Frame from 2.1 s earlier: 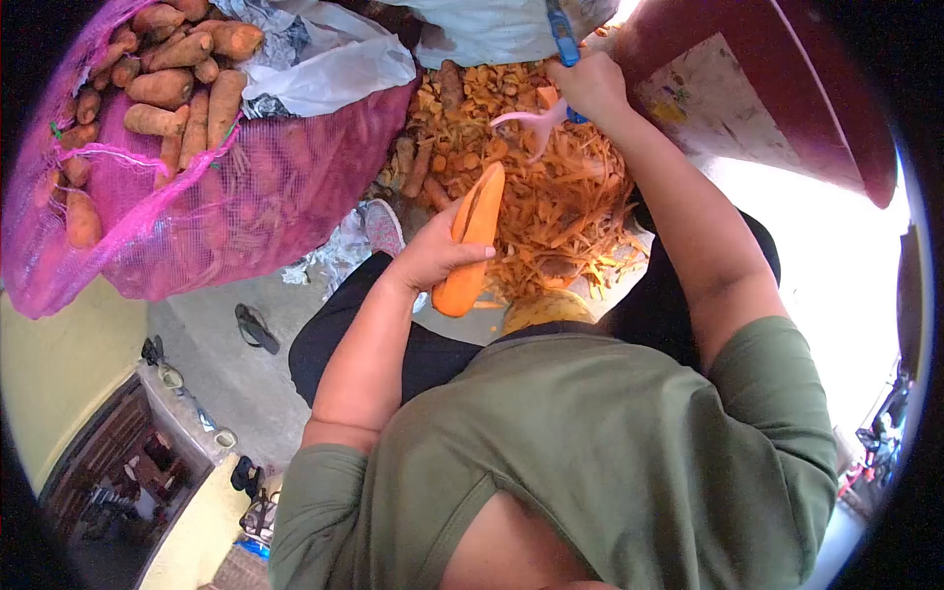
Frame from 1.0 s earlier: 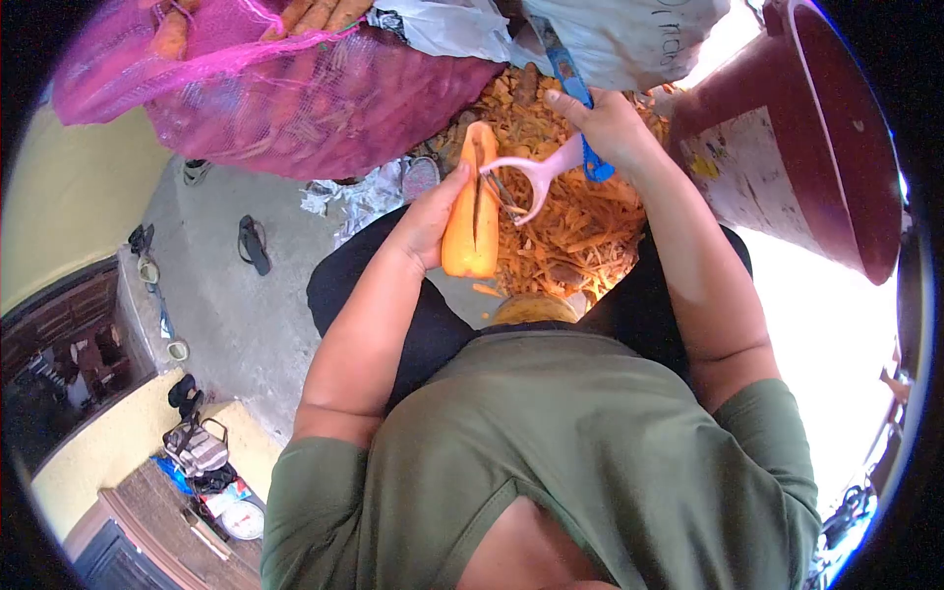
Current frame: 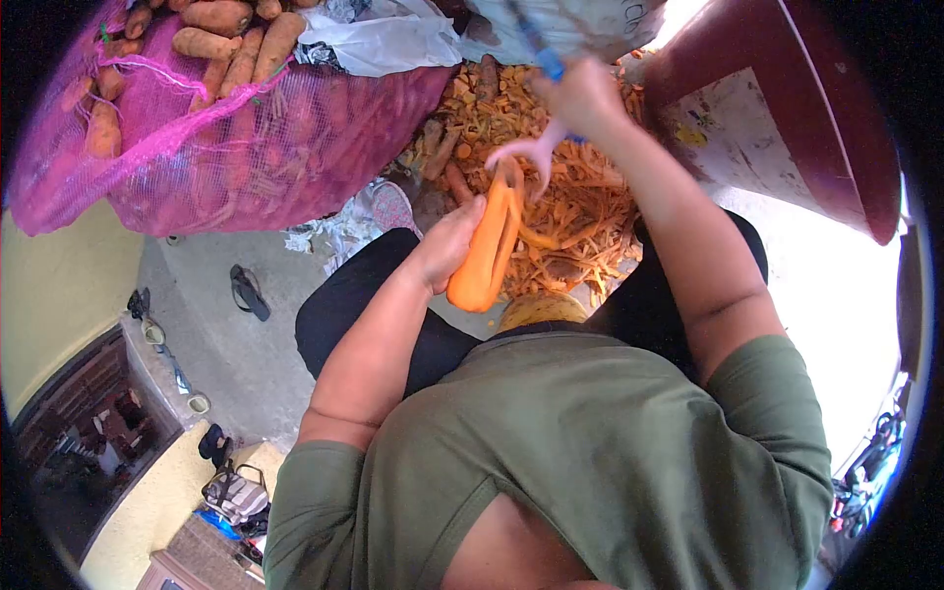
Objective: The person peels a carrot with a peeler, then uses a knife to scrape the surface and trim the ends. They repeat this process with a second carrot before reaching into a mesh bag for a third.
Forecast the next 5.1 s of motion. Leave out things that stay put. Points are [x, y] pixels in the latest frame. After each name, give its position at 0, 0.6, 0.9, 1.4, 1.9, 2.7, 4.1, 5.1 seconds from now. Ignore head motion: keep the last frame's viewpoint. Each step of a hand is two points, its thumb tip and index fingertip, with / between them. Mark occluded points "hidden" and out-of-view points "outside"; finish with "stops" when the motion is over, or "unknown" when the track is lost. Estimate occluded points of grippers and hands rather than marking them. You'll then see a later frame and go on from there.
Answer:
large peeled carrot with a split: [488, 239] [464, 213] [471, 201] [481, 195] [490, 218] [484, 183] [495, 195] [497, 159]
pink Y-shaped peeler: [540, 149] [544, 217] hidden hidden hidden [573, 210] [604, 216] [603, 213]
blue utility knife: [547, 60] [516, 149] [527, 178] [534, 169] [560, 158] [544, 140] [562, 140] [570, 135]
left hand: [481, 197]/[509, 209] [481, 215]/[473, 196] [493, 206]/[479, 198] [503, 202]/[495, 188] [519, 216]/[517, 190] [464, 141]/[493, 153] [495, 162]/[515, 170] [506, 181]/[506, 150]
right hand: [530, 82]/[554, 93] [520, 174]/[541, 155] [555, 191]/[557, 187] [561, 180]/[565, 175] [583, 181]/[585, 180] [543, 157]/[559, 150] [572, 160]/[583, 154] [578, 151]/[587, 149]

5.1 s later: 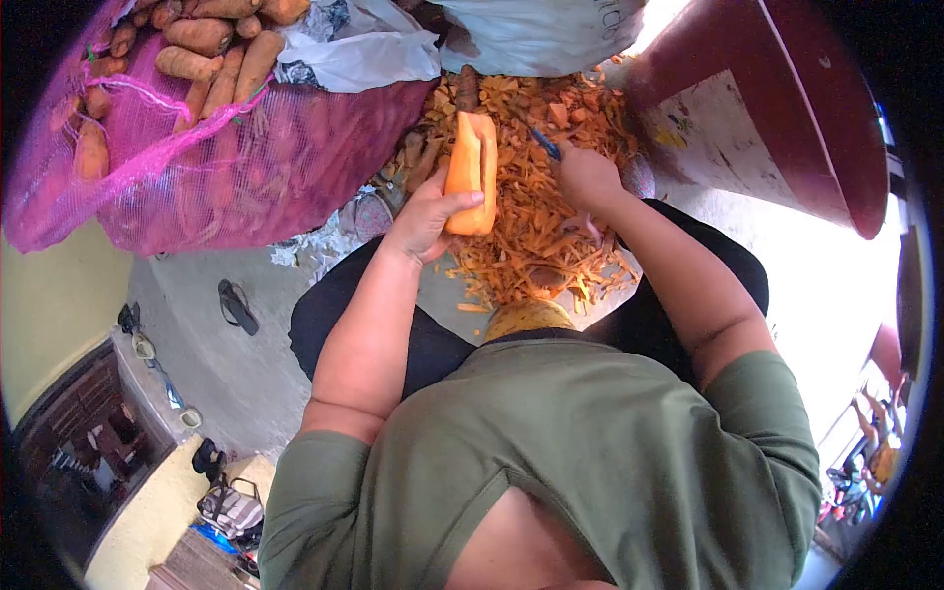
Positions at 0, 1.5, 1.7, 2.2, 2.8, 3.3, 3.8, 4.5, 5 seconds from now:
large peeled carrot with a split: [472, 174] [512, 214] [519, 226] [518, 212] [483, 195] [477, 191] [472, 192] [480, 194] [481, 175]
pink Y-shaped peeler: [581, 223] [565, 167] [572, 168] [556, 186] [569, 221] [621, 197] [622, 186] [584, 204] [555, 218]
blue utility knife: [547, 146] [611, 74] [611, 78] [585, 87] [530, 144] [513, 178] [515, 171] [566, 135] [537, 148]
left hand: [481, 196]/[482, 164] [501, 186]/[523, 191] [509, 196]/[530, 201] [508, 191]/[527, 186] [467, 178]/[490, 178] [472, 183]/[488, 185] [469, 188]/[484, 186] [475, 199]/[496, 182] [491, 203]/[486, 155]
right hand: [555, 161]/[564, 159] [570, 78]/[588, 82] [578, 83]/[596, 85] [553, 92]/[573, 101] [534, 161]/[547, 148] [553, 194]/[551, 185] [549, 180]/[549, 172] [581, 158]/[585, 150] [534, 168]/[543, 162]

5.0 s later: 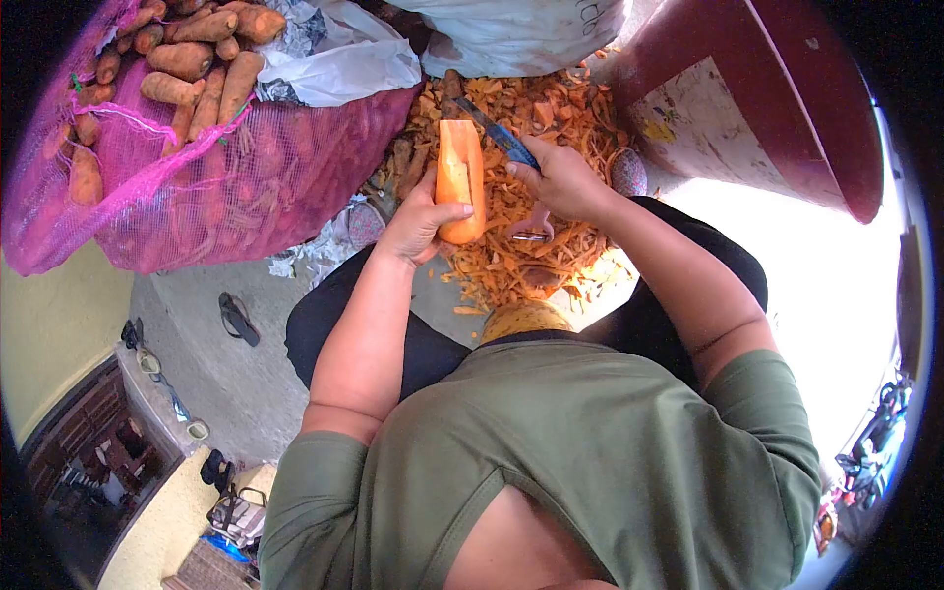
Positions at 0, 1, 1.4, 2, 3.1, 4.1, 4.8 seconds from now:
large peeled carrot with a split: [460, 181] [465, 193] [453, 176] [451, 172] [455, 173] [443, 165] [456, 176]
pink Y-shaped peeler: [537, 220] [540, 180] [537, 250] [549, 278] [553, 292] [564, 265] [547, 274]
blue utility knife: [515, 150] [565, 100] [501, 172] [498, 178] [503, 191] [491, 176] [483, 187]
left hand: [470, 208]/[465, 161] [459, 171]/[472, 173] [435, 155]/[457, 156] [430, 152]/[448, 142] [432, 154]/[446, 146] [424, 146]/[433, 145] [436, 152]/[442, 151]
right hand: [513, 171]/[523, 164] [540, 111]/[555, 119] [504, 183]/[520, 188] [503, 190]/[514, 194] [496, 197]/[506, 205] [499, 194]/[507, 175] [508, 205]/[508, 193]

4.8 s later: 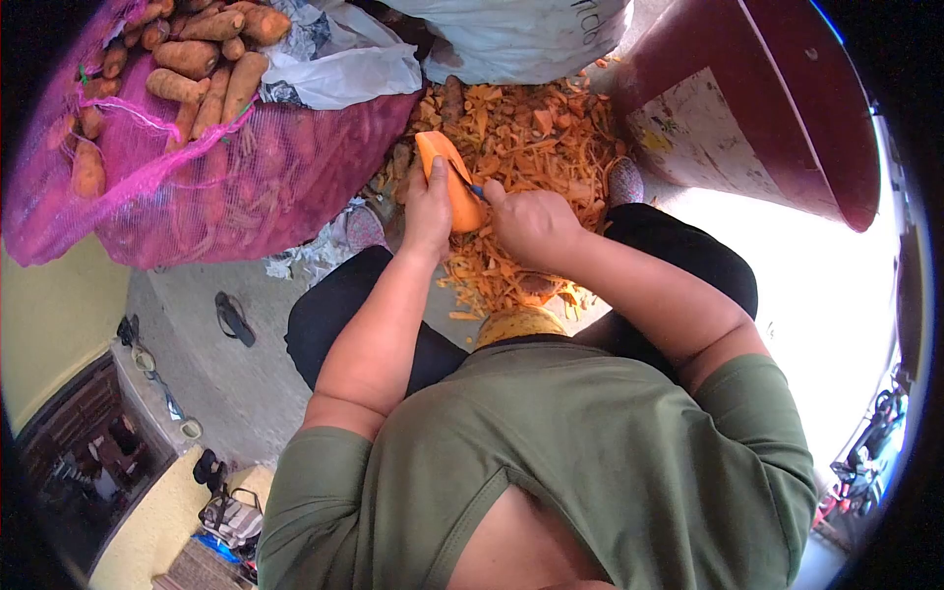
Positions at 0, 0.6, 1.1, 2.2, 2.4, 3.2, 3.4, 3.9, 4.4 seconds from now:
pink Y-shaped peeler: [543, 280] [550, 275] [550, 278] [510, 248] [510, 261] [513, 252] hidden hidden hidden
blue utility knife: [481, 193] [493, 179] [486, 183] [542, 230] [537, 227] [545, 232] [572, 256] [557, 256] hidden
left hand: [436, 158]/[442, 157] [413, 154]/[437, 152] [414, 156]/[436, 156] [452, 164]/[458, 162] [447, 163]/[451, 160] [452, 164]/[464, 166] [441, 159]/[454, 161] [462, 167]/[451, 169] [473, 172]/[452, 174]
right hand: [505, 212]/[505, 200] [498, 192]/[510, 185] [492, 200]/[503, 191] [480, 177]/[490, 188] [481, 179]/[494, 199] [477, 177]/[485, 186] [492, 171]/[507, 172] [484, 175]/[499, 181] [495, 199]/[498, 194]

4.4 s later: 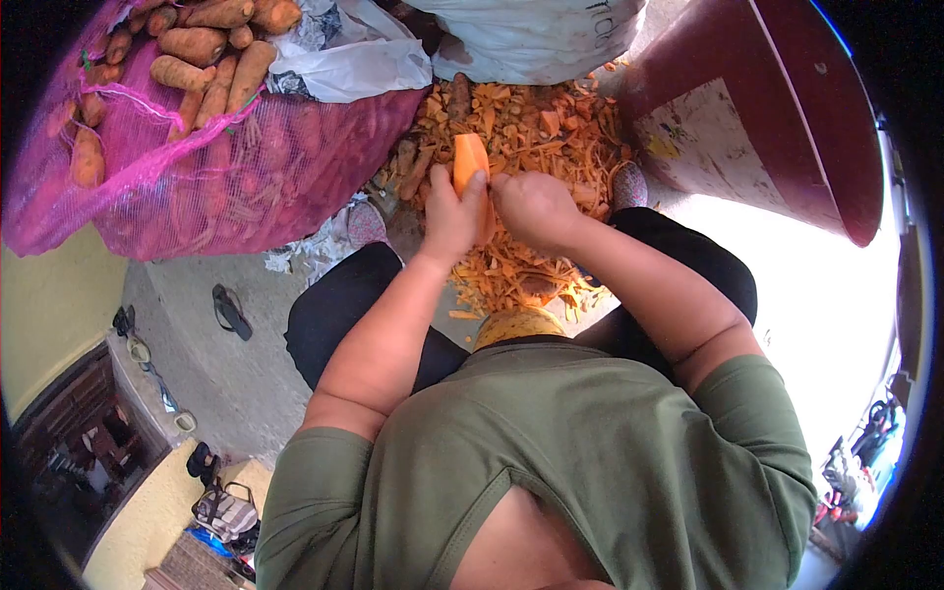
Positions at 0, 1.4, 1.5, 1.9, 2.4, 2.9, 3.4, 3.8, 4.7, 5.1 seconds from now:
pink Y-shaped peeler: hidden [552, 261] [546, 264] [534, 250] [533, 250] [531, 250] [517, 267] [524, 251] [540, 256] [533, 274]
blue utility knife: hidden [568, 246] [573, 264] [566, 251] [562, 249] [558, 247] [545, 246] [565, 257] [566, 247] [557, 272]
left hand: [484, 172]/[462, 173] [462, 163]/[467, 171] [462, 161]/[465, 168] [452, 155]/[467, 156] [479, 164]/[462, 161] [447, 155]/[473, 159] [466, 162]/[471, 158] stops
right hand: [504, 200]/[508, 195] [493, 207]/[506, 208] [500, 206]/[511, 206] [496, 181]/[508, 182] [503, 213]/[507, 207] [497, 175]/[512, 181] [484, 188]/[495, 202] [487, 185]/[507, 191] [491, 190]/[505, 193] [488, 208]/[499, 210]

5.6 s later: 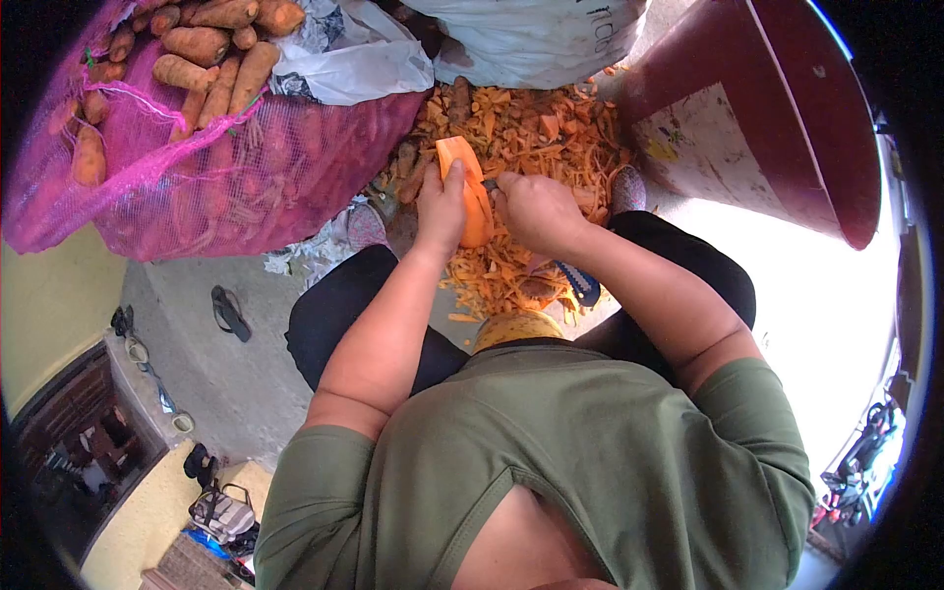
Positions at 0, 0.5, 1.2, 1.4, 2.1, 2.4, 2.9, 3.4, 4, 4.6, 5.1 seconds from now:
pink Y-shaped peeler: [538, 264] [539, 264] [539, 263] [535, 276] [541, 279] [528, 269] [529, 268] [530, 267] [530, 281] [515, 265] [541, 257]
blue utility knife: [572, 273] [569, 267] [564, 260] [561, 268] [570, 276] [559, 275] [557, 271] [555, 267] [554, 264] [553, 229] [568, 250]
left hand: [454, 161]/[457, 162] [469, 167]/[454, 171] [454, 160]/[464, 157] [454, 160]/[465, 161] [436, 156]/[447, 158] [456, 161]/[459, 167] [471, 169]/[455, 173] [446, 161]/[462, 163] [464, 166]/[465, 166] [450, 163]/[478, 170] [452, 163]/[480, 168]
right hand: [498, 197]/[513, 199] [499, 228]/[505, 226] [494, 197]/[502, 195] [490, 211]/[499, 213] [493, 218]/[505, 219] [494, 201]/[503, 204] [498, 234]/[507, 230] [492, 203]/[504, 206] [486, 215]/[497, 222] [504, 172]/[512, 199] [498, 193]/[507, 191]

